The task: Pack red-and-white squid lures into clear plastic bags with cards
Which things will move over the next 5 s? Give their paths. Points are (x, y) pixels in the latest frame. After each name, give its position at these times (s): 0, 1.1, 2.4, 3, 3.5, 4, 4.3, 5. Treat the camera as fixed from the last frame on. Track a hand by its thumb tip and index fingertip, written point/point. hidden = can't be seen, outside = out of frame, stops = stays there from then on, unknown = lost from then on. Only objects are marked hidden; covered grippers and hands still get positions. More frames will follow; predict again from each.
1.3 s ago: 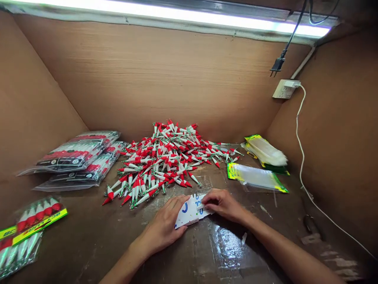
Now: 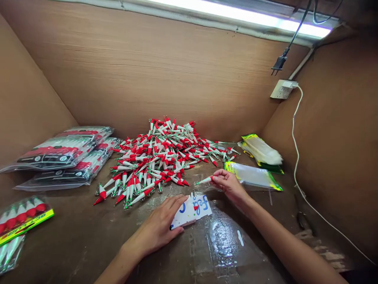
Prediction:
red-and-white squid lure: (207, 180) (208, 183) (196, 203) (196, 210) stops
red-and-white squid lure: hidden hidden hidden hidden (220, 157) (212, 181) (210, 182) (177, 203)
left hand: (179, 227)/(189, 199) (180, 227)/(189, 199) (180, 227)/(189, 198) (178, 228)/(188, 198) (176, 230)/(186, 199) (178, 228)/(187, 198) (178, 228)/(187, 199) (178, 201)/(185, 200)
right hand: (214, 177)/(215, 176) (214, 183)/(214, 182) (199, 201)/(195, 201) (210, 172)/(208, 171) (224, 161)/(225, 161) (220, 184)/(217, 181) (218, 186)/(215, 183) (186, 212)/(185, 212)

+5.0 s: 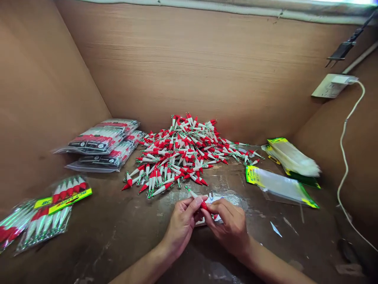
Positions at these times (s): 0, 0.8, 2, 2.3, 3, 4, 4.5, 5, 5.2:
red-and-white squid lure: (198, 200) (205, 205) (204, 199) (207, 198) (324, 190) (330, 197) stops
red-and-white squid lure: hidden hidden hidden hidden hidden (245, 152) (224, 193) (219, 200) (221, 201)
left hand: (200, 199)/(207, 199) (210, 209)/(216, 207) (212, 205)/(216, 199) (213, 207)/(214, 201) (215, 215)/(212, 200) (206, 203)/(205, 195) (226, 200)/(228, 198) (224, 206)/(223, 201) (227, 208)/(229, 203)
right hand: (207, 212)/(206, 212) (211, 205)/(206, 206) (210, 209)/(209, 205) (212, 209)/(211, 208) (333, 201)/(334, 203) (249, 156)/(245, 149) (235, 206)/(233, 205) (230, 212)/(228, 209) (231, 208)/(226, 205)

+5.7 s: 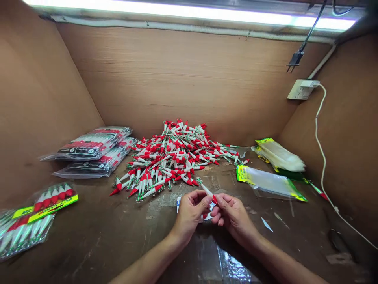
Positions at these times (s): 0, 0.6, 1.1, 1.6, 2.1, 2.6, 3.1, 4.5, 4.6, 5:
red-and-white squid lure: (209, 193) (218, 188) (213, 205) (208, 210) (207, 215) stops
red-and-white squid lure: hidden hidden hidden hidden hidden (228, 171) (228, 180) (220, 185) (218, 188) (214, 203)
left hand: (213, 197)/(213, 198) (195, 203)/(195, 189) (193, 230)/(196, 191) (196, 234)/(198, 194) (193, 236)/(197, 195) (192, 233)/(198, 195) (191, 231)/(199, 194) (192, 233)/(199, 196) stops
right hand: (218, 197)/(211, 201) (223, 191)/(217, 196) (221, 205)/(219, 206) (211, 211)/(207, 209) (213, 158)/(209, 156) (228, 173)/(226, 160) (233, 179)/(229, 175) (227, 185)/(224, 189) (227, 186)/(223, 191) (220, 201)/(218, 202)

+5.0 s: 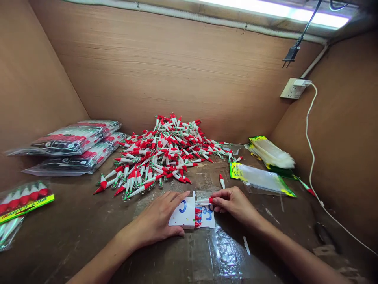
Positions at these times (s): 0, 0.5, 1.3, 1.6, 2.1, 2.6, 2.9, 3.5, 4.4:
white card sleeve with blue lettering: (190, 213) (190, 214) (190, 214) (189, 214) (190, 214) (190, 213) (190, 214) (191, 214) (183, 222)
red-and-white squid lure: (206, 201) (198, 207) (199, 207) (199, 204) (197, 207) stops
red-and-white squid lure: (222, 181) (222, 181) (222, 181) (222, 181) (222, 181) (218, 181) (216, 178) (213, 180) (163, 199)
left hand: (184, 232)/(190, 194) (185, 233)/(191, 194) (184, 233)/(191, 194) (184, 233)/(190, 194) (185, 233)/(191, 194) (184, 233)/(190, 193) (184, 232)/(190, 193) (184, 233)/(190, 193) (184, 200)/(189, 198)
right hand: (212, 199)/(210, 201) (205, 203)/(198, 202) (206, 204)/(203, 201) (202, 204)/(202, 203) (202, 205)/(199, 204) (224, 182)/(224, 181) (223, 181)/(221, 179) (218, 184)/(216, 183) (186, 197)/(182, 189)

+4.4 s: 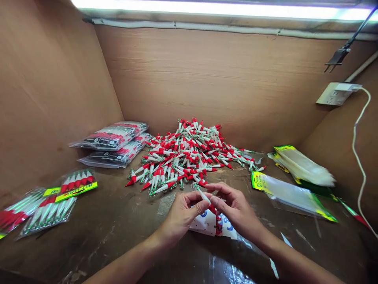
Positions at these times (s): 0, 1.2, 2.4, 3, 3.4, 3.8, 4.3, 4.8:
white card sleeve with blue lettering: (210, 223) (210, 223) (210, 223) (210, 223) (210, 223) (212, 217) stops
red-and-white squid lure: (205, 197) (203, 209) (202, 204) (202, 194) (202, 194) (234, 187) (242, 208) (233, 209)
left hand: (211, 202)/(214, 201) (207, 200)/(206, 203) (204, 193)/(204, 195) (202, 192)/(206, 186) (203, 192)/(208, 186) (206, 223)/(207, 191) (202, 230)/(208, 198) (201, 231)/(208, 198)
right hand: (213, 199)/(208, 191) (213, 198)/(212, 204) (222, 185)/(219, 191) (207, 203)/(205, 213) (207, 204)/(204, 205) (238, 195)/(235, 196) (247, 211)/(242, 211) (236, 212)/(232, 213)

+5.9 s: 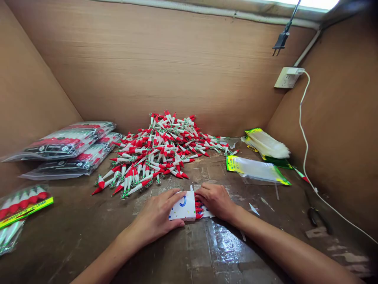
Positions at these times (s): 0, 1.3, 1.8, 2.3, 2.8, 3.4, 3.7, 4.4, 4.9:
white card sleeve with blue lettering: (189, 206) (197, 214) (197, 214) (197, 214) (197, 214) (195, 208) (195, 210) (235, 215) (218, 267)
clear plastic bag with yellow header: (256, 170) (202, 177) (192, 186) (181, 211) (180, 222) (140, 218) (147, 235) (153, 238) (156, 247)
left hand: (181, 222)/(186, 194) (189, 189)/(194, 182) (187, 188)/(186, 188) (187, 198)/(185, 175) (188, 203)/(185, 212) (158, 218)/(168, 200) outside/(171, 243) (173, 245)/(177, 247) (182, 252)/(187, 251)
right hand: (198, 195)/(198, 196) (208, 192)/(200, 190) (215, 180)/(212, 181) (205, 194)/(203, 195) (205, 197)/(198, 199) (188, 257)/(179, 222) (189, 242)/(182, 209) (242, 232)/(242, 204) outside/(218, 237)

